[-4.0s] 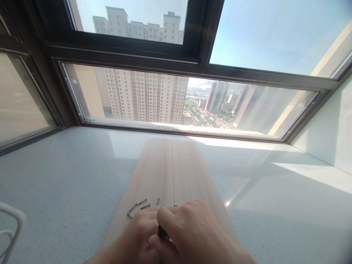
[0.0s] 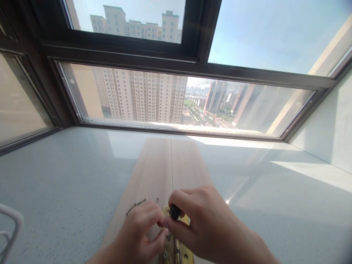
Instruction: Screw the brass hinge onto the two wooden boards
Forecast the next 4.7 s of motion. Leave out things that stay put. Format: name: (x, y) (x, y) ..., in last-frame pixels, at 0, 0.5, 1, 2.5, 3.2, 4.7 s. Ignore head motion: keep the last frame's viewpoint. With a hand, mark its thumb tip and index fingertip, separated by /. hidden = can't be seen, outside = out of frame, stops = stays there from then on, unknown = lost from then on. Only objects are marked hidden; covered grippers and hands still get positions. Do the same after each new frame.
black-handled screwdriver: (174, 213) (179, 207) (178, 208) (178, 209) (179, 208) (171, 220)
left hand: (160, 228)/(162, 232) (160, 232)/(167, 227) (163, 231)/(170, 227) (163, 233)/(166, 235) (162, 235)/(166, 238) (166, 236)/(165, 244)
right hand: (169, 220)/(181, 221) (171, 213)/(181, 214) (172, 215)/(181, 215) (173, 215)/(182, 216) (172, 212)/(182, 214) (168, 232)/(179, 230)

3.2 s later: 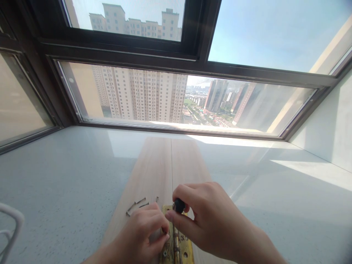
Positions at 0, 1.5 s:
black-handled screwdriver: (178, 207) (171, 219)
right hand: (171, 211)/(181, 213) (168, 231)/(179, 229)

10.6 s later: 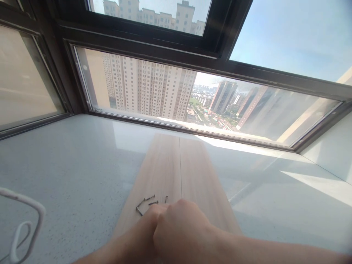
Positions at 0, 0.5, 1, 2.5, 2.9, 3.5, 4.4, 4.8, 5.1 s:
black-handled screwdriver: hidden hidden (174, 224) (217, 226) stops
long metal screw: hidden hidden hidden (177, 230) (177, 230) (179, 237) stops
left hand: (172, 231)/(173, 236) (166, 240)/(172, 243) (171, 235)/(176, 236) (174, 228)/(176, 233) (175, 227)/(176, 231) (179, 236)/(179, 242) (177, 233)/(181, 239) stops
right hand: (168, 253)/(164, 251) (193, 256)/(190, 255) (189, 237)/(187, 236) (210, 222)/(212, 233) stops

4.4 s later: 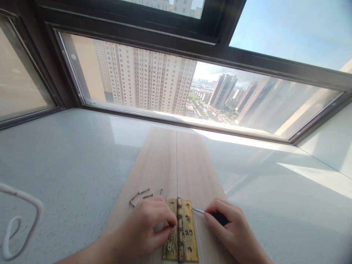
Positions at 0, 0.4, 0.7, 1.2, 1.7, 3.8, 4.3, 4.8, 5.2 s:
black-handled screwdriver: (214, 216) (214, 217) (214, 217) (213, 217) (213, 217) hidden hidden hidden (212, 190)
long metal screw: (174, 227) (175, 228) (175, 228) (175, 229) (175, 229) hidden hidden hidden (161, 233)
right hand: (206, 212)/(208, 222) (206, 212)/(209, 222) (207, 212)/(208, 221) (207, 212)/(208, 221) (207, 213)/(208, 222) (166, 231)/(169, 239) unknown

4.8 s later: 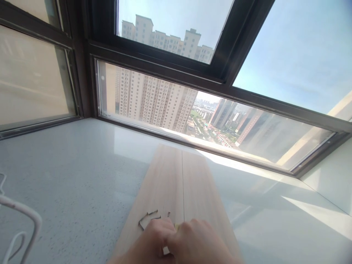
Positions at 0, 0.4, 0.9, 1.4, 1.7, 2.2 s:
black-handled screwdriver: hidden (226, 216) (222, 238) (220, 237) stops
left hand: (178, 249)/(171, 258) (168, 213)/(164, 226) (162, 195)/(155, 212) (168, 201)/(159, 217) (172, 212)/(163, 224) (178, 232)/(167, 222)
right hand: (185, 244)/(176, 247) (216, 214)/(221, 226) (218, 225)/(218, 238) (216, 227)/(216, 238) stops

